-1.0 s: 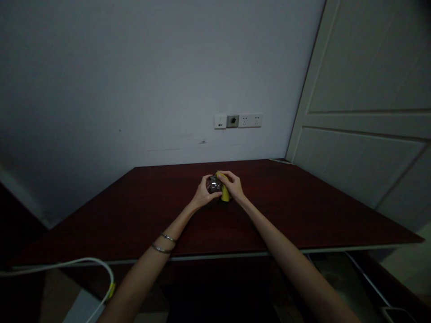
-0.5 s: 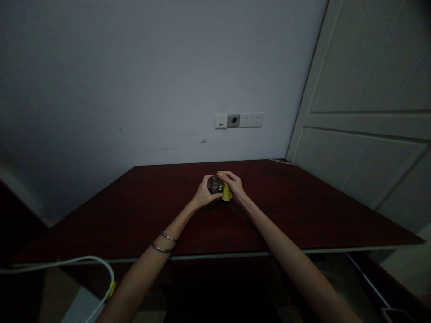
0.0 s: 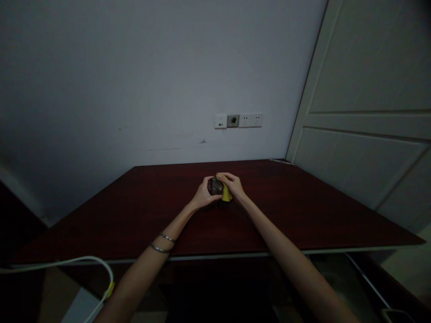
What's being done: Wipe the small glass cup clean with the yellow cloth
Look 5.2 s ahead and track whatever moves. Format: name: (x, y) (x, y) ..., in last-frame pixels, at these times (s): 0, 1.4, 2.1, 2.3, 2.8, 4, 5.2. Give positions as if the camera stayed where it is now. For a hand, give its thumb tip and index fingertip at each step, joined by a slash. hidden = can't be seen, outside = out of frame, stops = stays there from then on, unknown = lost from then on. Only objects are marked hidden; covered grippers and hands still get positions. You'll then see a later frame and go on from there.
yellow cloth: (226, 189) (220, 183) (217, 181) (222, 187) (223, 187) (218, 180) (221, 183)
left hand: (222, 197)/(215, 178) (220, 194)/(214, 179) (218, 190)/(211, 178) (219, 190)/(212, 177) (217, 187)/(212, 178) (216, 190)/(211, 179) (215, 181)/(216, 183)
right hand: (219, 177)/(217, 175) (215, 183)/(211, 178) (215, 184)/(210, 179) (218, 180)/(214, 174) (219, 177)/(216, 172) (214, 184)/(210, 181) (214, 193)/(216, 170)

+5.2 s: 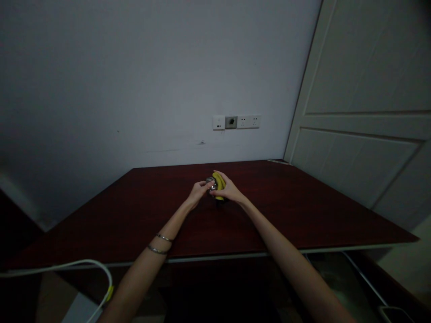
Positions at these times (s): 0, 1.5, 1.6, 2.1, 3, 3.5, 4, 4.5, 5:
yellow cloth: (219, 184) (222, 188) (222, 187) (221, 190) (215, 180) (218, 181) (224, 192) (222, 189) (221, 188)
left hand: (213, 182)/(214, 184) (219, 194)/(212, 176) (219, 194)/(212, 176) (218, 194)/(211, 176) (217, 192)/(211, 175) (219, 195)/(212, 177) (220, 197)/(215, 178) (219, 192)/(213, 177) (217, 189)/(213, 177)
right hand: (212, 194)/(214, 171) (218, 177)/(215, 172) (218, 179)/(214, 173) (217, 180)/(213, 175) (213, 186)/(207, 180) (214, 184)/(209, 179) (218, 177)/(214, 175) stops

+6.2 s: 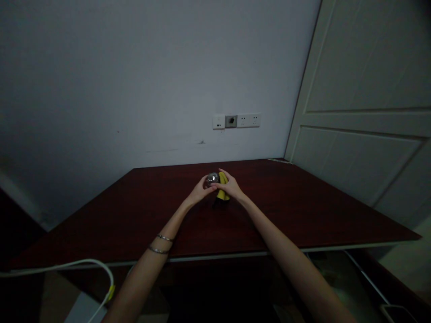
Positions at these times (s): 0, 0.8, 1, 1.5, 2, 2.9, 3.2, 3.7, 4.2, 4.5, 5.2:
left hand: (215, 187)/(212, 176) (218, 189)/(210, 174) (219, 192)/(212, 174) stops
right hand: (213, 185)/(218, 169) (219, 175)/(222, 166) (223, 172)/(223, 167) (213, 185)/(209, 177) (215, 182)/(211, 176) (217, 179)/(213, 173) (220, 176)/(216, 170) (219, 175)/(216, 172) (213, 185)/(209, 179) (216, 180)/(212, 175) (214, 183)/(211, 178)

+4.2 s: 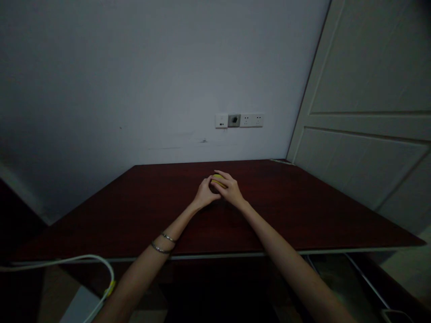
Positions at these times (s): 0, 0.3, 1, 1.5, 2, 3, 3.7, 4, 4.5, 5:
yellow cloth: (219, 179) (224, 186) (220, 180) (224, 187) (225, 188) (225, 185) (224, 188) (222, 188) (222, 188) (225, 192)
right hand: (215, 185)/(211, 179) (218, 179)/(214, 174) (216, 182)/(213, 178) (221, 176)/(218, 171) (222, 175)/(218, 171) (216, 181)/(218, 173) (220, 175)/(217, 170) (219, 178)/(214, 172) (219, 179)/(214, 172) (220, 175)/(216, 172)

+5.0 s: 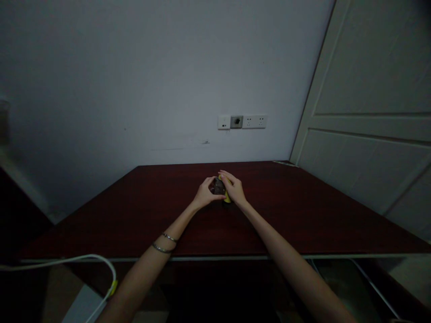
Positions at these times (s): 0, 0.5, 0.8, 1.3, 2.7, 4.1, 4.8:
yellow cloth: (227, 194) (225, 186) (220, 182) (227, 192) (227, 187) (225, 188) (227, 191)
left hand: (224, 197)/(218, 177) (224, 197)/(220, 178) (222, 194)/(218, 181) (224, 195)/(219, 181) (220, 186)/(219, 183) (221, 192)/(216, 179) (223, 197)/(219, 179)
right hand: (222, 177)/(218, 173) (219, 180)/(214, 176) (218, 186)/(212, 180) (223, 178)/(217, 174) (222, 183)/(219, 170) (221, 178)/(219, 170) (223, 176)/(219, 173)

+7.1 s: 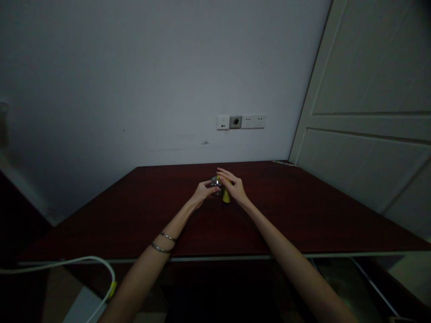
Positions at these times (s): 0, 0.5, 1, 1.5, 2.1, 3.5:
yellow cloth: (226, 191) (228, 195) (228, 194) (231, 185) (219, 182) (222, 178)
left hand: (220, 188)/(220, 182) (224, 194)/(221, 185) (224, 194)/(222, 184) (209, 176)/(219, 181) stops
right hand: (221, 179)/(217, 173) (219, 182)/(215, 177) (221, 181)/(216, 177) (231, 170)/(226, 168) (215, 182)/(212, 173) (221, 179)/(217, 173)

